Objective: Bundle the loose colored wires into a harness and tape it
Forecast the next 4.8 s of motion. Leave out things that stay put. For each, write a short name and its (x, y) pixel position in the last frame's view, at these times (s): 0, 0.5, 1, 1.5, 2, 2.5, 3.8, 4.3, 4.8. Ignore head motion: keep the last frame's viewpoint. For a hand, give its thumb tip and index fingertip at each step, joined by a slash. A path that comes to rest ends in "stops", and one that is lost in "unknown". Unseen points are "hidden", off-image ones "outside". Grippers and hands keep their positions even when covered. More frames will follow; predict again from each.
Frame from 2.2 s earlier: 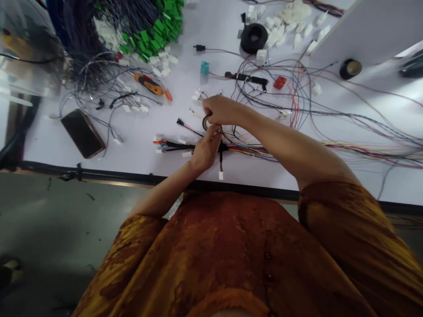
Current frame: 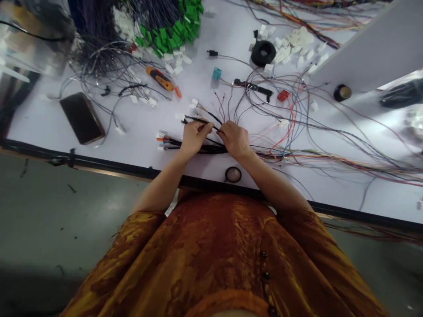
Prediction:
white multi-pin connector: (283, 123) (283, 123) (283, 123) (283, 123) (283, 123) (280, 124) (287, 118) (189, 116) (201, 126)
left hand: (213, 124)/(212, 130) (205, 143)/(201, 148) (226, 156)/(228, 152) (215, 155)/(212, 140) (221, 156)/(217, 137) (222, 159)/(216, 137) (242, 118)/(243, 113) (191, 103)/(193, 103) (205, 113)/(210, 118)
right hand: (218, 131)/(218, 133) (229, 139)/(228, 135) (241, 159)/(240, 150) (241, 157)/(238, 152) (241, 161)/(237, 156) (283, 127)/(276, 121) (264, 123)/(272, 108) (256, 140)/(253, 128) (255, 139)/(251, 140)

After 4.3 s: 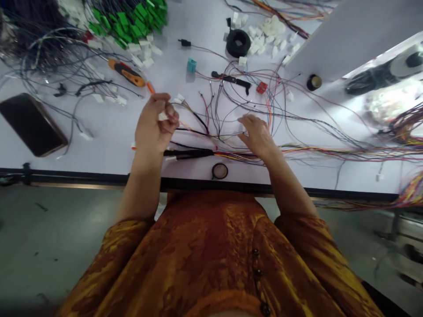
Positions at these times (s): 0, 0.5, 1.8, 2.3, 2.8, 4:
white multi-pin connector: (163, 114) (179, 125) (183, 129) (183, 129) (183, 128) (182, 118)
left hand: (165, 100)/(166, 99) (183, 109)/(189, 115) (189, 120)/(189, 117) (189, 121)/(189, 117) (188, 122)/(189, 116) (187, 107)/(192, 107)
right hand: (239, 134)/(235, 122) (238, 134)/(235, 134) (240, 117)/(243, 113) (234, 116)/(236, 117) (235, 102)/(237, 105) (229, 128)/(226, 128)

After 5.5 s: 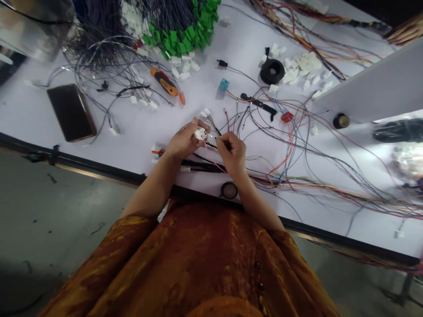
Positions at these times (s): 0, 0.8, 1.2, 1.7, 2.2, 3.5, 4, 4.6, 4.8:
white multi-pin connector: (200, 134) (206, 137) (211, 141) (212, 140) (199, 138) (213, 144) (209, 141) (198, 127) (199, 129)
left hand: (197, 115)/(203, 128) (205, 120)/(210, 135) (210, 125)/(214, 138) (214, 128)/(217, 138) (203, 117)/(209, 126) (222, 135)/(221, 132) (213, 126)/(214, 131) (194, 114)/(201, 122) (195, 113)/(204, 119)
right hand: (218, 140)/(221, 148) (214, 143)/(217, 151) (214, 140)/(217, 149) (216, 144)/(219, 150) (241, 141)/(237, 143) (228, 146)/(228, 144) (216, 139)/(214, 142) (217, 131)/(220, 138) (213, 136)/(215, 141)

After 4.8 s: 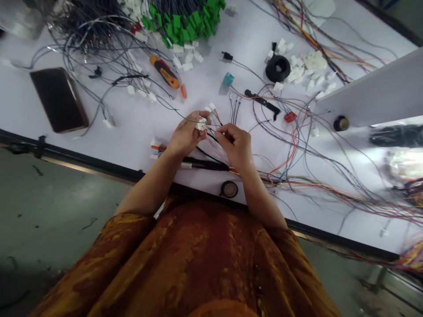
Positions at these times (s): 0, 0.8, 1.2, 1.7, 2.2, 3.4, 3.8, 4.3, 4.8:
white multi-pin connector: (201, 125) (205, 127) (213, 132) (200, 125) (194, 125) stops
left hand: (198, 108)/(207, 116) (204, 111)/(209, 121) (213, 121)/(213, 129) (207, 116)/(209, 120) (196, 116)/(198, 116) stops
right hand: (217, 134)/(218, 139) (219, 135)/(219, 142) (214, 133)/(214, 141) (254, 145)/(249, 147) (245, 173)/(241, 175) (238, 170)/(236, 171) (237, 168)/(235, 170) (245, 167)/(239, 163) (227, 167)/(216, 159)

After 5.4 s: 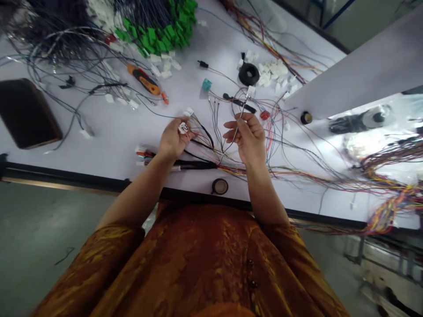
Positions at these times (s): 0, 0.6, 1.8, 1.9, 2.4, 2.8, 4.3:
right hand: (240, 114)/(232, 116) (200, 129)/(203, 132) (199, 130)/(202, 135) (200, 129)/(203, 132) (200, 130)/(203, 135) stops

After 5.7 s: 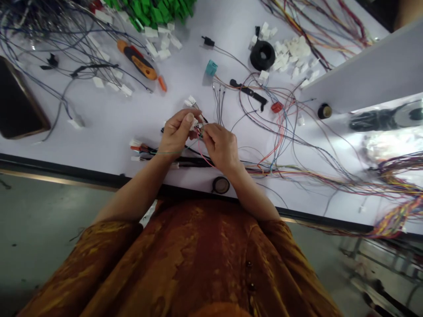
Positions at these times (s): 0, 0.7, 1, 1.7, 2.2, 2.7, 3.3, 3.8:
white multi-pin connector: (196, 125) (166, 109) (167, 110) (181, 115) stops
left hand: (193, 114)/(202, 116) (170, 100)/(173, 107) (174, 115)/(168, 102) (265, 162)/(264, 162) (270, 156)/(271, 154) (283, 120)/(281, 119) (282, 118)/(277, 121) (286, 122)/(286, 119)
right hand: (201, 130)/(200, 137) (243, 136)/(235, 132) (267, 167)/(266, 164) (271, 169)/(267, 171) (278, 152)/(275, 154) (265, 157)/(264, 157) (261, 156)/(260, 157) (260, 155)/(258, 151)

